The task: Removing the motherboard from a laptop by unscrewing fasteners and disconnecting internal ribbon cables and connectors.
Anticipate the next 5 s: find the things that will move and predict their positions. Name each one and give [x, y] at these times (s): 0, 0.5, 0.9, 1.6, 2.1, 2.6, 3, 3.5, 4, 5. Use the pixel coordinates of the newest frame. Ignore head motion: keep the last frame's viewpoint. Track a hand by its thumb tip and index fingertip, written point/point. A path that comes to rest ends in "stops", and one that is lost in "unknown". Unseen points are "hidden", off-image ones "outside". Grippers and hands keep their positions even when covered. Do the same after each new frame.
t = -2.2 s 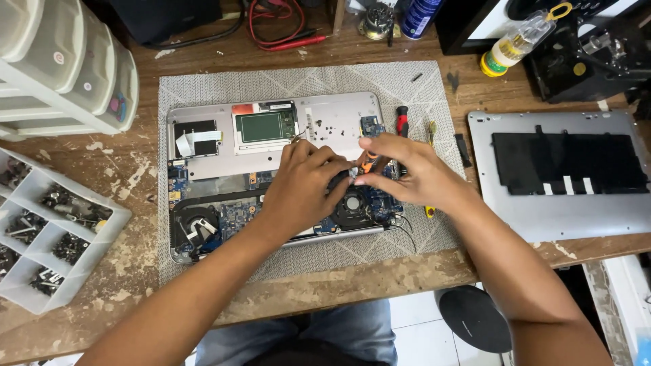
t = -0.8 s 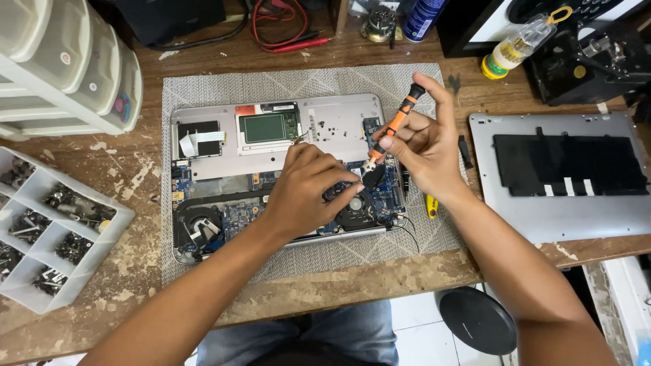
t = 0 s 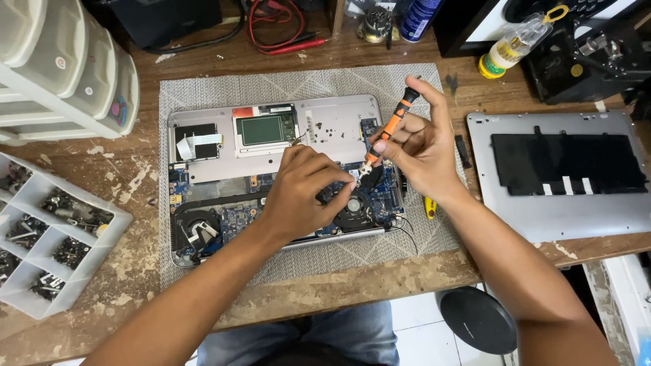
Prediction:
orange and black precision screwdriver: [391, 126] [389, 128] [389, 128] [402, 119] [403, 123] [418, 113] [430, 111] [425, 109] [453, 114] [461, 142]
left hand: [353, 183]/[351, 183] [355, 188]/[353, 182] [353, 186]/[353, 183] [338, 170]/[345, 167] [309, 163]/[313, 164] [333, 154]/[332, 158] [336, 151]/[335, 157] [334, 155]/[337, 155] [336, 157]/[339, 153] [346, 181]/[349, 174]
right hand: [377, 145]/[412, 79] [374, 147]/[410, 82] [375, 147]/[410, 82] [385, 137]/[422, 78] [383, 138]/[415, 81] [383, 132]/[417, 75] [391, 130]/[427, 72] [391, 130]/[423, 75] [433, 132]/[426, 97] [404, 152]/[398, 146]

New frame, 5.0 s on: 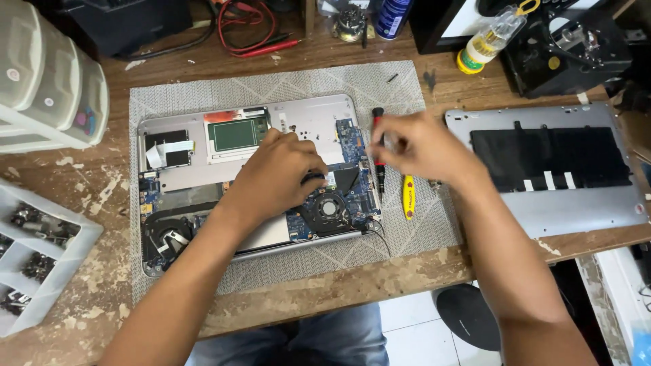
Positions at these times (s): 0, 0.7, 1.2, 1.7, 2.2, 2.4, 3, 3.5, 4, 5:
small green wireless card with white label: [331, 180] [331, 180] [331, 180] [331, 180] [331, 180] [331, 180] [329, 181] [328, 180] [331, 181] [346, 161]
left hand: [318, 186]/[322, 178] [322, 191]/[321, 177] [318, 191]/[318, 179] [323, 192]/[321, 179] [321, 191]/[319, 179] [321, 191]/[319, 180] [320, 190]/[319, 177] [321, 192]/[320, 171] [323, 192]/[321, 179] [342, 174]/[346, 160]
right hand: [376, 153]/[370, 148] [338, 183]/[348, 180] [336, 185]/[354, 171] [332, 176]/[352, 163] [342, 161]/[357, 157] [338, 185]/[343, 170] [335, 191]/[331, 176] [335, 192]/[335, 180] [338, 194]/[336, 181] [357, 156]/[353, 159]

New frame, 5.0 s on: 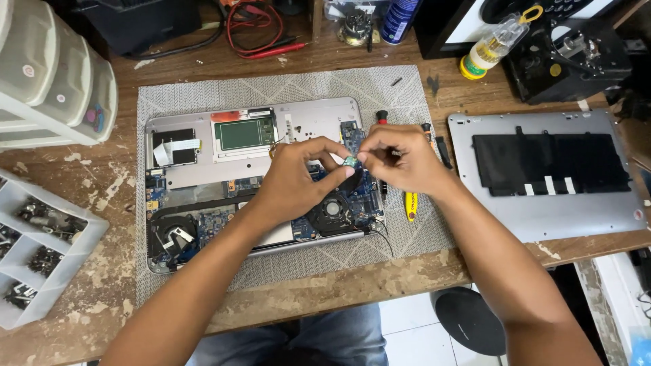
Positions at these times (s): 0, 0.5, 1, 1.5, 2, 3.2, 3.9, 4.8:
small green wireless card with white label: [350, 162] [352, 162] [347, 155] [341, 150] [347, 154] [346, 163] [342, 161] [338, 156]
small yellow-handled brush: [410, 199] [410, 199] [426, 176] [382, 146] [380, 155] [380, 162] [372, 170] [367, 169]
left hand: [347, 174]/[351, 160] [345, 174]/[353, 159] [343, 168]/[350, 152] [341, 163]/[347, 146] [346, 164]/[351, 147] [350, 172]/[349, 148] [352, 171]/[346, 159] [347, 165]/[343, 149]
right hand: [361, 157]/[357, 160] [410, 134]/[418, 135] [402, 148]/[404, 131] [374, 154]/[362, 144] [360, 152]/[351, 151] [358, 158]/[351, 156] [357, 169]/[350, 170] [355, 166]/[348, 166]

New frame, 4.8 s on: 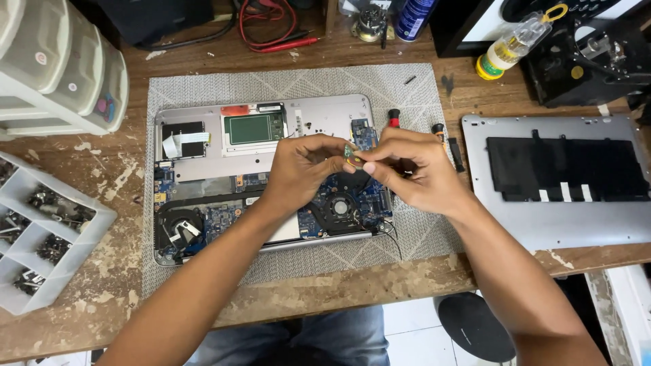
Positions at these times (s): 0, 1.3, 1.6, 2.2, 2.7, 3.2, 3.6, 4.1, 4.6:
small yellow-handled brush: [384, 169] [391, 173] [392, 158] [394, 152] [395, 151] [391, 152] [392, 149] [393, 151] [393, 170]
left hand: [357, 163]/[353, 147] [362, 170]/[361, 154] [362, 169]/[363, 152] [359, 164]/[363, 141] [359, 165]/[366, 144] [360, 165]/[366, 143] [360, 165]/[366, 143] [361, 163]/[363, 143] [364, 168]/[358, 158]
right hand: [366, 165]/[358, 164] [365, 168]/[355, 167] [369, 151]/[359, 148] [371, 143]/[362, 140] [371, 142]/[362, 138] [369, 145]/[359, 139] [368, 140]/[360, 136] [370, 145]/[360, 139] [368, 165]/[357, 161]

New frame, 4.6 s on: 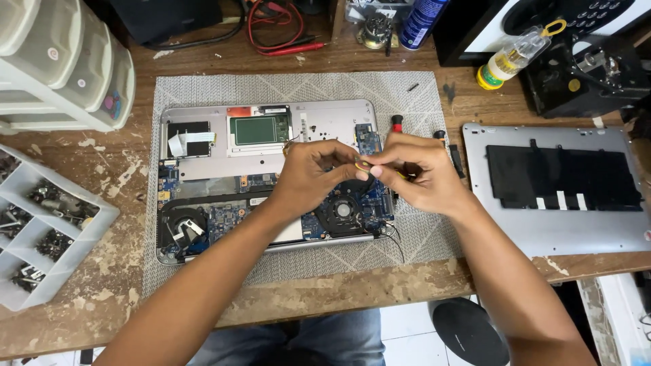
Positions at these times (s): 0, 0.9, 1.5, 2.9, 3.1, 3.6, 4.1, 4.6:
small yellow-handled brush: [399, 174] [379, 170] [394, 181] [399, 175] [393, 181] [401, 174] [394, 175] [396, 176]
left hand: [369, 171]/[364, 161] [366, 172]/[358, 173] [363, 166]/[354, 171] [359, 162]/[352, 167] stops
right hand: [373, 168]/[363, 164] [386, 169]/[373, 163] [381, 163]/[368, 162] [386, 154]/[376, 154] [377, 160]/[365, 159] [389, 152]/[377, 150] [383, 152]/[370, 150] [384, 157]/[371, 154]

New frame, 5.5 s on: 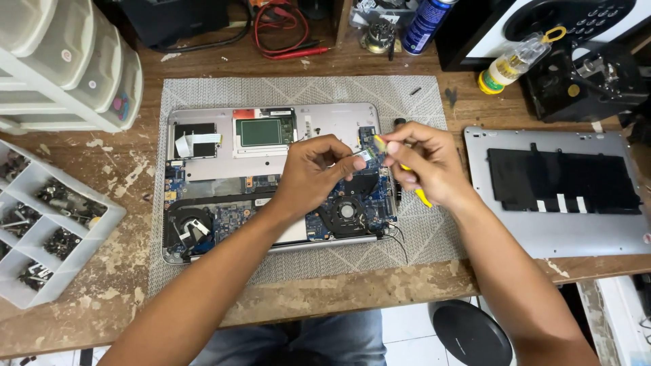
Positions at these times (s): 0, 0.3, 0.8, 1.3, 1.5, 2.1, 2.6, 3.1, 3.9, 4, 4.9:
small green wireless card with white label: [364, 156] [363, 154] [368, 173] [372, 182] [377, 171] [374, 166] [374, 169] [367, 154] [363, 150] stops
small yellow-handled brush: [406, 170] [409, 169] [399, 170] [400, 174] [410, 164] [408, 163] [410, 161] [381, 158] [375, 145] [376, 140] [376, 139]
left hand: [365, 160]/[355, 167] [364, 158]/[354, 167] [372, 176]/[364, 177] [376, 188]/[370, 181] [368, 172]/[364, 145] [373, 179]/[365, 143] [372, 180]/[369, 144] [368, 166]/[370, 134] [365, 161]/[367, 132] [364, 161]/[368, 133] [361, 156]/[366, 129]
right hand: [393, 147]/[380, 144] [398, 146]/[388, 142] [371, 189]/[365, 157] [365, 193]/[365, 172] [372, 183]/[373, 160] [371, 175]/[372, 158] [375, 172]/[373, 156] [390, 154]/[383, 152] [381, 148]/[374, 137] [382, 147]/[378, 137] [383, 144]/[380, 141]

